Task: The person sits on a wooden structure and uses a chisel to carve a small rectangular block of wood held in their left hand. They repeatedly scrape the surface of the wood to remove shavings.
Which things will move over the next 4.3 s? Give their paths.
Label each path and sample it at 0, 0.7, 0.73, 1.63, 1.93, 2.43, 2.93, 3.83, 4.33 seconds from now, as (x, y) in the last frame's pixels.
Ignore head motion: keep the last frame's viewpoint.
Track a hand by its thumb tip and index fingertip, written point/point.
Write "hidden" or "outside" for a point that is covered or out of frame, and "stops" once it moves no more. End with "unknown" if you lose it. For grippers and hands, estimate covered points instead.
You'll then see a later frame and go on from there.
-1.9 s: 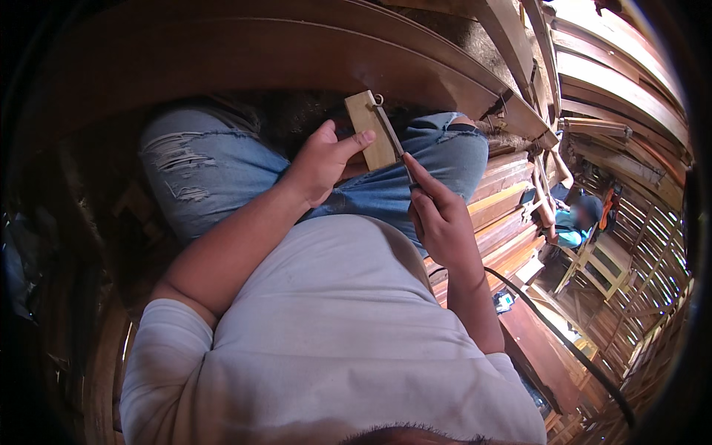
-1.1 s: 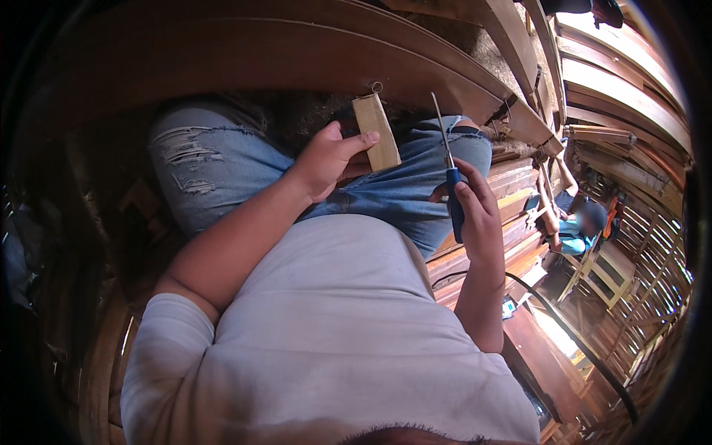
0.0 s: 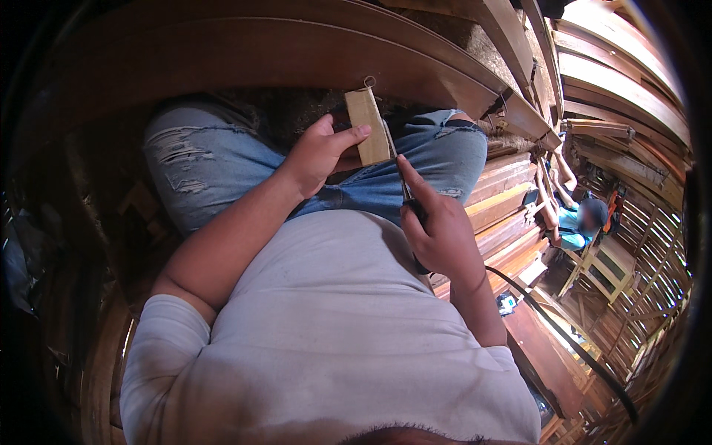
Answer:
chisel with blue handle: (405, 189) (400, 203) (401, 202) (399, 192) (397, 184) (395, 161) (403, 183) (399, 198) (396, 189)
right hand: (407, 212)/(403, 155) (405, 233)/(401, 180) (404, 233)/(400, 180) (400, 225)/(398, 168) (399, 217)/(396, 159) (398, 193)/(392, 132) (414, 212)/(405, 165) (402, 228)/(401, 177) (398, 219)/(397, 166)

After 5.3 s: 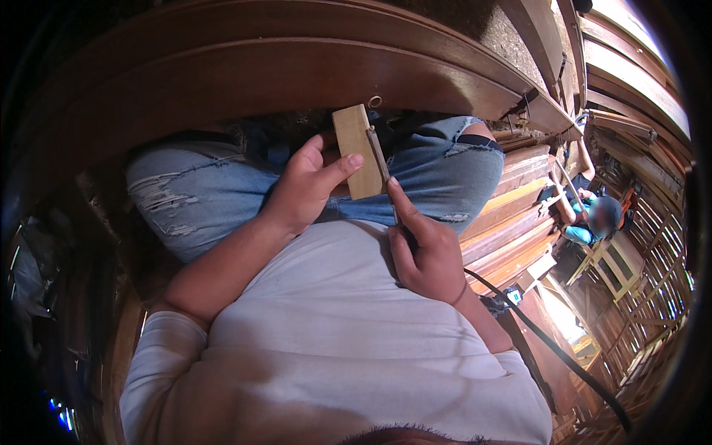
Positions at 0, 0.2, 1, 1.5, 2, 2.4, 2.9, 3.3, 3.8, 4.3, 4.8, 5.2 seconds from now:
small rectangular wooden block: (357, 151) (357, 152) (362, 155) (355, 153) (350, 143) (357, 154) (358, 158) (357, 153) (330, 117) (323, 125) (337, 130) (310, 91)
chisel with blue handle: (393, 198) (392, 197) (394, 193) (388, 194) (377, 192) (381, 190) (384, 180) (399, 181) (396, 233) (374, 189) (390, 150) (357, 144)
left hand: (357, 154)/(355, 140) (357, 156)/(357, 141) (359, 156)/(358, 141) (352, 153)/(355, 139) (348, 145)/(351, 134) (353, 157)/(358, 142) (358, 162)/(359, 147) (354, 154)/(357, 141) (323, 129)/(326, 93) (301, 119)/(322, 103) (302, 123)/(326, 101) (291, 110)/(325, 88)
right hand: (400, 234)/(391, 179) (395, 232)/(393, 176) (398, 228)/(391, 169) (393, 228)/(390, 168) (373, 216)/(379, 159) (375, 227)/(385, 162) (382, 220)/(389, 157) (392, 205)/(402, 146) (394, 253)/(405, 193) (369, 200)/(376, 145) (388, 153)/(382, 99) (355, 159)/(358, 100)

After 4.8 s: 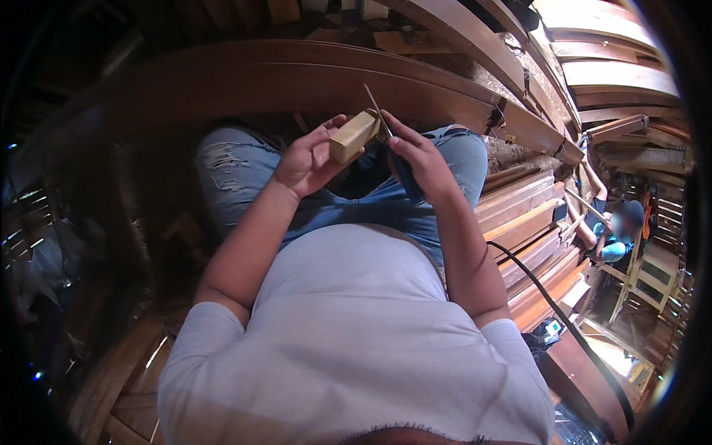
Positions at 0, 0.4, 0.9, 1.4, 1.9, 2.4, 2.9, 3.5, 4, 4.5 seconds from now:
small rectangular wooden block: (355, 136) (335, 113) (350, 124) (366, 145) (358, 142) (360, 144) (363, 148) (362, 154) (363, 146) (365, 146)
chisel with blue handle: (392, 142) (369, 141) (385, 153) (392, 184) (385, 183) (392, 183) (392, 182) (384, 164) (393, 179) (393, 184)
left hand: (331, 127)/(346, 118) (324, 122)/(346, 114) (321, 114)/(355, 116) (361, 150)/(362, 137) (351, 147)/(360, 136) (358, 150)/(359, 135) (363, 153)/(363, 143) (365, 161)/(361, 139) (360, 150)/(361, 137) (365, 149)/(362, 136)
right hand: (389, 139)/(382, 112) (368, 149)/(366, 113) (384, 168)/(383, 125) (390, 193)/(387, 151) (388, 207)/(381, 157) (396, 210)/(390, 158) (399, 209)/(390, 157) (396, 189)/(380, 143) (401, 210)/(391, 157) (399, 214)/(392, 161)

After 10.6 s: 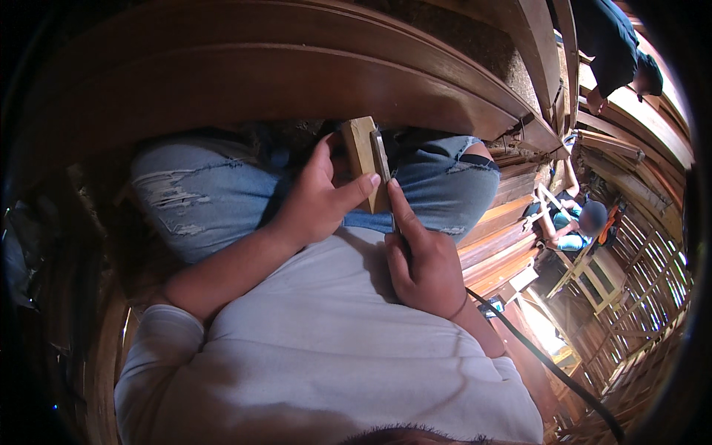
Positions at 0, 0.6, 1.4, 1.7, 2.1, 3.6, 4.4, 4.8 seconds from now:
small rectangular wooden block: (364, 164) (359, 169) (301, 111) (297, 105) (298, 102) (316, 101) (323, 101) (325, 90)
chisel with blue handle: (392, 206) (412, 198) (405, 153) (417, 142) (421, 141) (435, 126) (439, 128) (441, 119)
left hand: (371, 177)/(356, 133) (363, 179)/(358, 139) (305, 110)/(294, 84) (299, 107)/(291, 83) (297, 101)/(292, 80) (321, 96)/(317, 80) (332, 99)/(322, 77) (330, 87)/(324, 69)
right hand: (396, 242)/(392, 183) (409, 223)/(415, 166) (403, 171)/(412, 138) (419, 173)/(419, 130) (427, 155)/(408, 155) (426, 151)/(429, 131) (431, 153)/(436, 134) (434, 149)/(434, 122)

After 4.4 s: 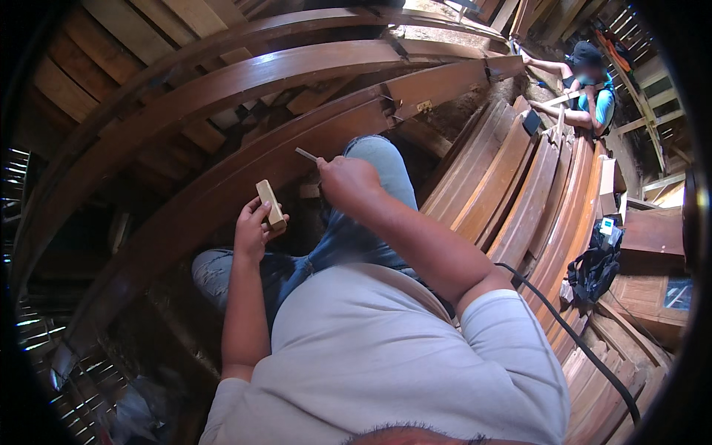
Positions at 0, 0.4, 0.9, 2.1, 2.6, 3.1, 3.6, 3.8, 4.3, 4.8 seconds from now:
small rectangular wooden block: (270, 206) (270, 201) (285, 219) (303, 236) (302, 235) (310, 221) (344, 243) (360, 246) (334, 225) (337, 219)
chisel with blue handle: (319, 162) (320, 157) (417, 166) (448, 269) (458, 273) (457, 240) (463, 247) (462, 244) (457, 236) (467, 294)
left hand: (266, 201)/(265, 196) (264, 197)/(265, 192) (279, 217)/(284, 205) (302, 240)/(304, 220) (302, 240)/(301, 220) (305, 229)/(313, 205) (338, 245)/(353, 235) (353, 249)/(367, 235) (332, 225)/(339, 220) (335, 218)/(341, 212)
right hand: (328, 178)/(328, 166) (334, 174)/(326, 162) (416, 175)/(416, 175) (444, 286)/(448, 290) (456, 288)/(463, 297) (447, 243)/(450, 257) (453, 252)/(445, 266) (450, 255)/(440, 265) (444, 235)/(450, 251) (455, 306)/(457, 312)

